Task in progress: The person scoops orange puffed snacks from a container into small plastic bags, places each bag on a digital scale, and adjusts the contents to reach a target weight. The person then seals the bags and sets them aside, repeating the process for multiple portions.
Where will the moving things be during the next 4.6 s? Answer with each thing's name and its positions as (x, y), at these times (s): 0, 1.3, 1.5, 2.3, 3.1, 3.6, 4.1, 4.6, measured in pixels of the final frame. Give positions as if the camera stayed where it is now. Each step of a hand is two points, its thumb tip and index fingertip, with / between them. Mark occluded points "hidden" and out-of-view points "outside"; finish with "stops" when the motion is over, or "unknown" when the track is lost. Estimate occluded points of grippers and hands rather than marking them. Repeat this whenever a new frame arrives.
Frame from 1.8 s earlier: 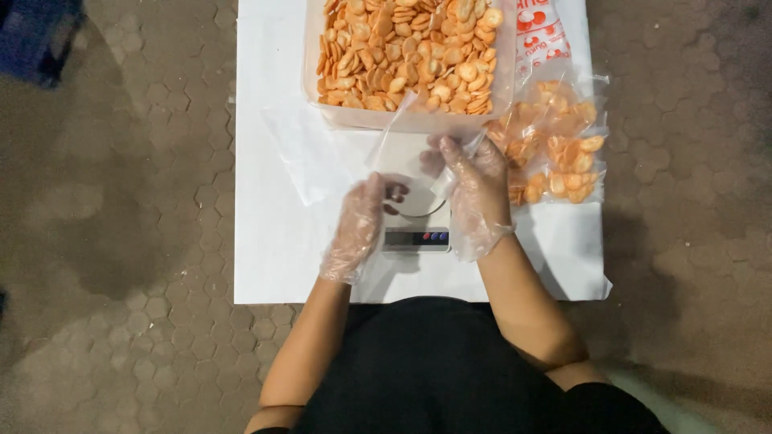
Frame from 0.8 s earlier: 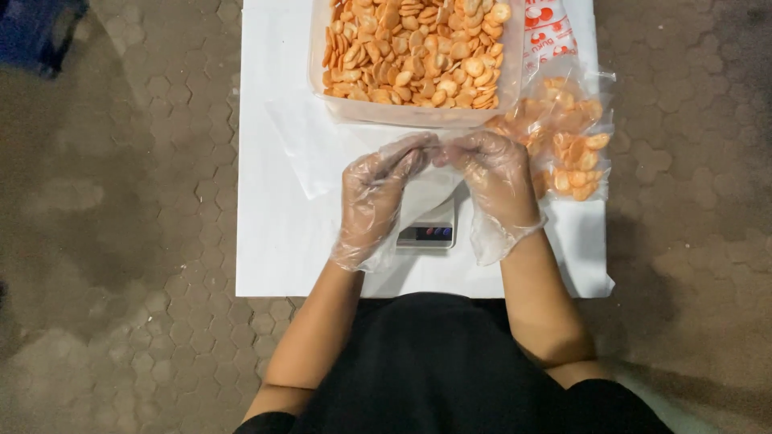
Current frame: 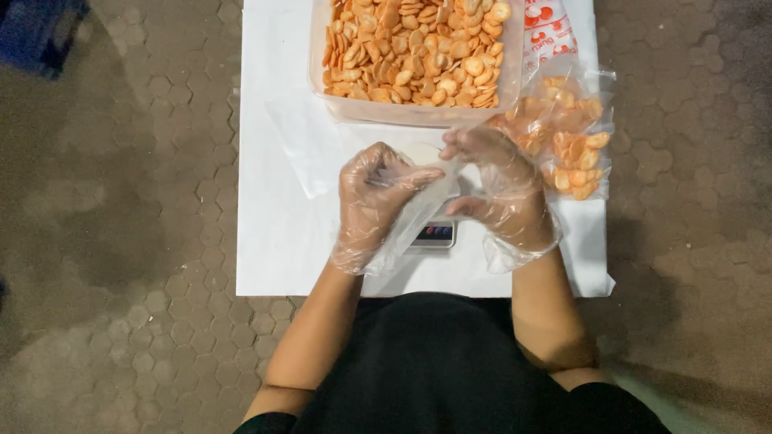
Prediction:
small clear plastic bag: (420, 211) (431, 205) (431, 205) (421, 214) (418, 170) (407, 166) (424, 147) (412, 150)
left hand: (447, 173)/(409, 180) (408, 145)/(426, 146) (444, 175)/(442, 153) (436, 165)/(440, 172) (389, 204)/(374, 204) (419, 200)/(407, 192) (462, 192)/(454, 191) (401, 135)/(383, 119)
right hand: (438, 201)/(456, 137) (446, 168)/(449, 165) (449, 163)/(452, 159) (452, 223)/(424, 210) (431, 192)/(429, 125) (448, 219)/(405, 143) (512, 149)/(426, 109) (407, 166)/(408, 101)

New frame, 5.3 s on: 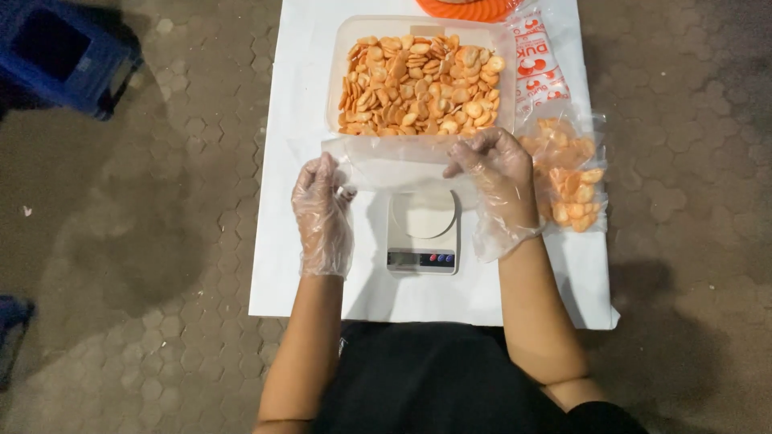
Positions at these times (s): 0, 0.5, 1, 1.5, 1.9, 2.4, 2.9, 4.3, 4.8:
small clear plastic bag: (398, 164) (386, 176) (366, 177) (370, 69) (380, 64) (388, 66) (383, 62) (368, 54) (385, 65)
left hand: (325, 155)/(332, 166) (404, 185)/(369, 165) (363, 167)/(366, 156) (342, 60)/(343, 51) (380, 72)/(381, 66) (399, 84)/(398, 67) (406, 80)/(400, 72) (341, 49)/(347, 84) (387, 81)/(377, 105)
right hand: (457, 147)/(474, 149) (411, 182)/(426, 136) (387, 200)/(373, 180) (428, 134)/(435, 97) (431, 118)/(433, 110) (439, 106)/(425, 95) (418, 100)/(417, 65) (434, 125)/(430, 107) (438, 119)/(426, 108)

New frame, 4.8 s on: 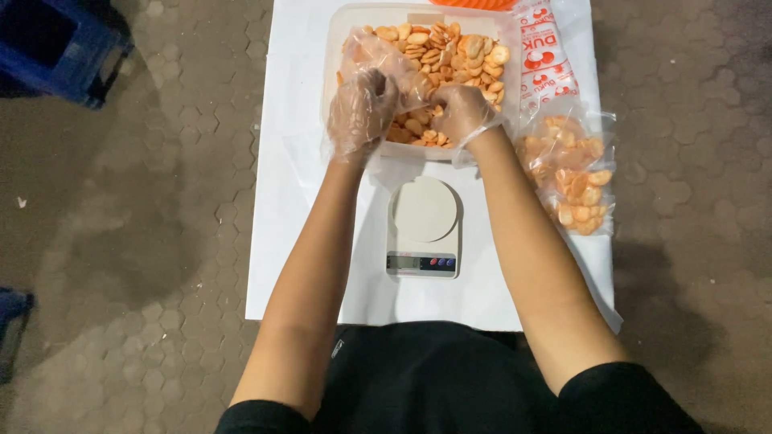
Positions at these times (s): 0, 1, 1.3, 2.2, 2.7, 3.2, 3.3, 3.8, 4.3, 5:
left hand: (385, 80)/(375, 105) (389, 78)/(382, 104) (376, 67)/(372, 100) (376, 71)/(368, 101) (397, 78)/(384, 110) (368, 60)/(376, 96) (370, 62)/(373, 99) (377, 68)/(367, 100) (395, 79)/(387, 110) (374, 61)/(381, 98)
right hand: (440, 117)/(427, 105) (422, 89)/(423, 76) (429, 110)/(420, 84) (432, 99)/(428, 89) (415, 91)/(417, 86) (427, 116)/(417, 86) (422, 119)/(411, 89) (424, 111)/(426, 106) (415, 87)/(418, 79) (418, 131)/(431, 115)

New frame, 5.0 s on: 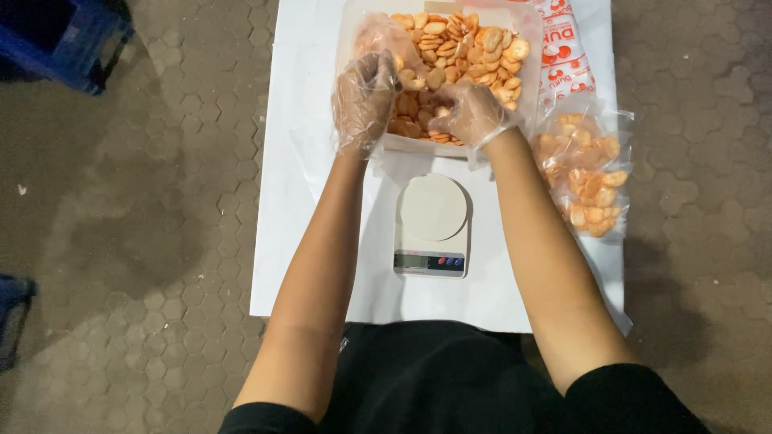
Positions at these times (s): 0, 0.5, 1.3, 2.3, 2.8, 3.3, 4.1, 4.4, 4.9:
portion of orange puffed snacks: hidden hidden hidden hidden hidden hidden (413, 82) (386, 102) (407, 84)
left hand: (387, 52)/(394, 91) (392, 61)/(387, 95) (390, 53)/(388, 93) (400, 64)/(392, 99) (379, 53)/(386, 89) (377, 52)/(381, 89) (392, 58)/(394, 84) (376, 30)/(375, 43) (356, 14)/(363, 55)
right hand: (428, 125)/(442, 109) (440, 75)/(442, 72) (438, 121)/(435, 108) (438, 77)/(429, 61) (436, 116)/(428, 102) (426, 90)/(426, 86) (460, 58)/(452, 51) (459, 62)/(451, 53) (426, 110)/(420, 77)

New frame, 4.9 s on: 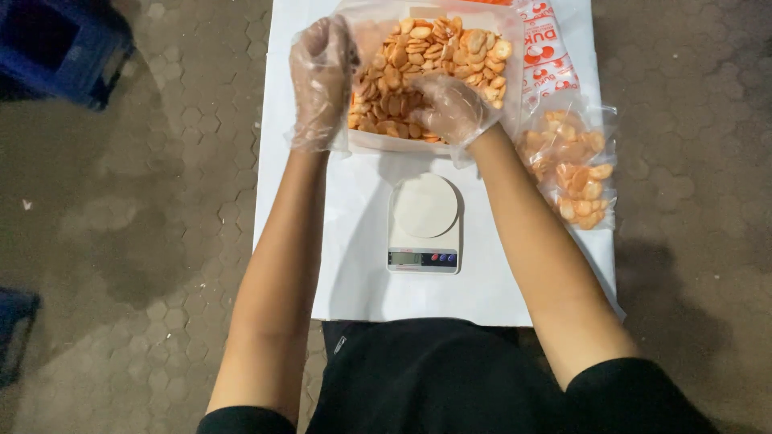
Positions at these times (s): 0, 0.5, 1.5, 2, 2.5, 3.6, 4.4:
small clear plastic bag: (368, 54) (395, 61) (393, 61) (391, 64) (389, 55) (389, 60) (394, 68)
portion of orange puffed snacks: (393, 84) (411, 70) (411, 75) (409, 78) (406, 65) (404, 69) (405, 72)
left hand: (341, 19)/(350, 57) (380, 70)/(376, 94) (384, 72)/(382, 95) (388, 66)/(390, 100) (375, 56)/(382, 94) (381, 68)/(384, 97) (366, 48)/(360, 68)
right hand: (415, 111)/(408, 80) (425, 120)/(421, 116) (446, 51)/(444, 50) (437, 62)/(428, 55) (419, 122)/(408, 114) (428, 64)/(438, 62) (446, 55)/(440, 48)

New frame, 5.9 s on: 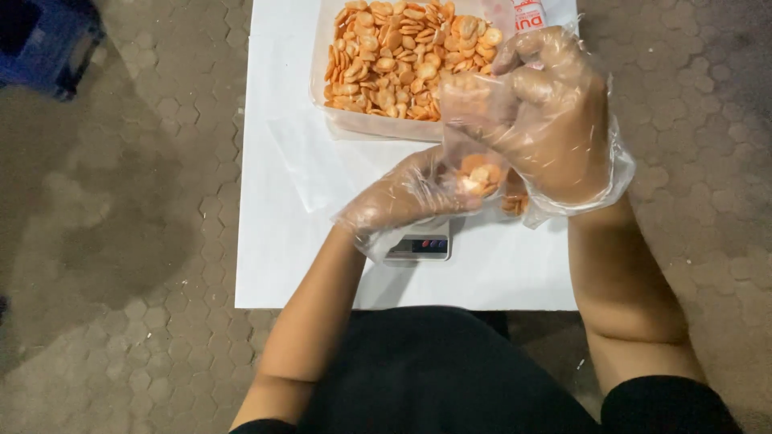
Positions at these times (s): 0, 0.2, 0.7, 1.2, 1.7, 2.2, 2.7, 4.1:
small clear plastic bag: (478, 137) (475, 148) (446, 103) (447, 122) (409, 164) stops
portion of orange puffed snacks: (480, 176) (481, 188) (445, 152) (440, 173) (410, 186) stops
left hand: (480, 202)/(489, 152) (483, 199)/(483, 178) (441, 157)/(452, 128) (431, 140)/(434, 135) (400, 175)/(393, 166) (320, 174)/(344, 149) (309, 177)/(334, 145) (391, 175)/(391, 163)
right hand: (448, 114)/(508, 113) (461, 116)/(511, 98) (457, 162)/(475, 148) (451, 170)/(463, 138) (425, 178)/(434, 162) (473, 161)/(461, 143) (485, 162)/(468, 141) (435, 175)/(438, 157)

